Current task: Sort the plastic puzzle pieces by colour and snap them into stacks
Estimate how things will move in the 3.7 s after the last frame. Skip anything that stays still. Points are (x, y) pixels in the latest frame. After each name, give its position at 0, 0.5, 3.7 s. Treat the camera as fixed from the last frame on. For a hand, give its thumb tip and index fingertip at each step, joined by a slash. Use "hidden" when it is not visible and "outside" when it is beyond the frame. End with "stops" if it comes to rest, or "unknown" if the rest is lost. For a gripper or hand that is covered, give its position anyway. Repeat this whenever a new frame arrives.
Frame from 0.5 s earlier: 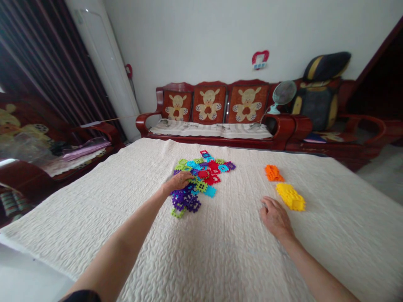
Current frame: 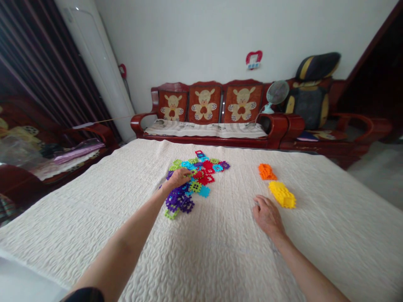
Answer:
green lattice puzzle piece: (196, 186) (217, 179) (218, 184)
left hand: (190, 178)/(193, 176) (211, 176)/(213, 168) (208, 183)/(210, 179)

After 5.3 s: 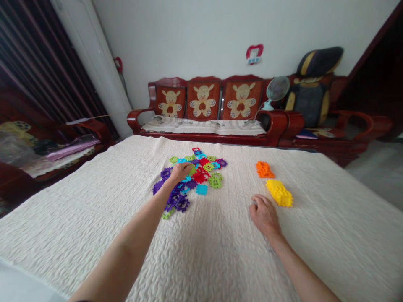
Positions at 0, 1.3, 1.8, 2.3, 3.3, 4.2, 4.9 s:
green square frame puzzle piece: (168, 214) (168, 214) (168, 214) (168, 214) (165, 216) (181, 207) hidden
green toothed puzzle piece: (174, 159) (175, 161) (184, 162) (211, 179) hidden hidden hidden
green toothed puzzle piece: (190, 158) (187, 158) (189, 162) (214, 179) hidden hidden hidden
right hand: (254, 203)/(250, 198) (190, 162)/(187, 157) (191, 163)/(189, 162) (208, 183)/(210, 178) (166, 217)/(174, 207) (191, 212)/(195, 200) (208, 182)/(206, 175)

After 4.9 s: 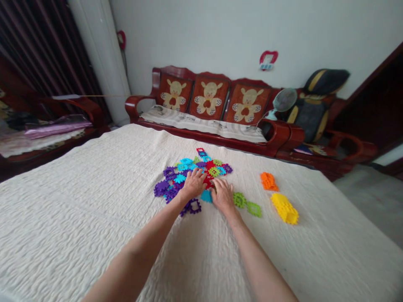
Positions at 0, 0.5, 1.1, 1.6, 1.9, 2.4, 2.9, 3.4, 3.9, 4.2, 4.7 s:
green round puzzle piece: (214, 172) (214, 172) (214, 172) (214, 173) (220, 168) (231, 173) (242, 178) stops
green open puzzle piece: hidden hidden hidden hidden hidden hidden (180, 163) (186, 161) (198, 168) (202, 168) (222, 173)
green lattice puzzle piece: hidden hidden hidden hidden hidden hidden (201, 176) (203, 175) (201, 173) (201, 174) (220, 177)
left hand: (205, 184)/(207, 177) (202, 183)/(200, 183) (190, 174)/(192, 172) (190, 175)/(193, 174) (184, 167)/(186, 165) (178, 170)/(181, 165) (180, 166)/(182, 161) (181, 164)/(183, 162) (192, 168)/(193, 166) (197, 170)/(199, 169) (192, 166)/(193, 165)
right hand: (214, 189)/(212, 181) (219, 186)/(215, 184) (237, 181)/(237, 174) (213, 175)/(215, 170) (218, 171)/(220, 165) (227, 171)/(228, 164) (198, 178)/(201, 174) (204, 177)/(201, 172) (204, 170)/(205, 166) (205, 170)/(206, 167) (224, 172)/(221, 168)

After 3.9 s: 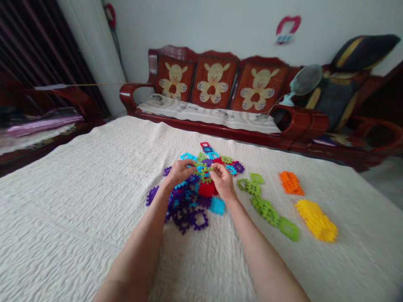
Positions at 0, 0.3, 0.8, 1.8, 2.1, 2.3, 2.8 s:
green open puzzle piece: (202, 169) (207, 169) (232, 174) hidden hidden hidden hidden
green lattice puzzle piece: (206, 176) (207, 177) (230, 179) hidden hidden hidden hidden
small green puzzle piece: (201, 157) (201, 157) (201, 157) (201, 156) (199, 149) (217, 146) hidden
right hand: (210, 172)/(211, 166) (212, 172)/(212, 167) (235, 173)/(230, 167) (198, 158)/(202, 156) (201, 152)/(199, 147) (216, 150)/(214, 145) (226, 160)/(226, 158)

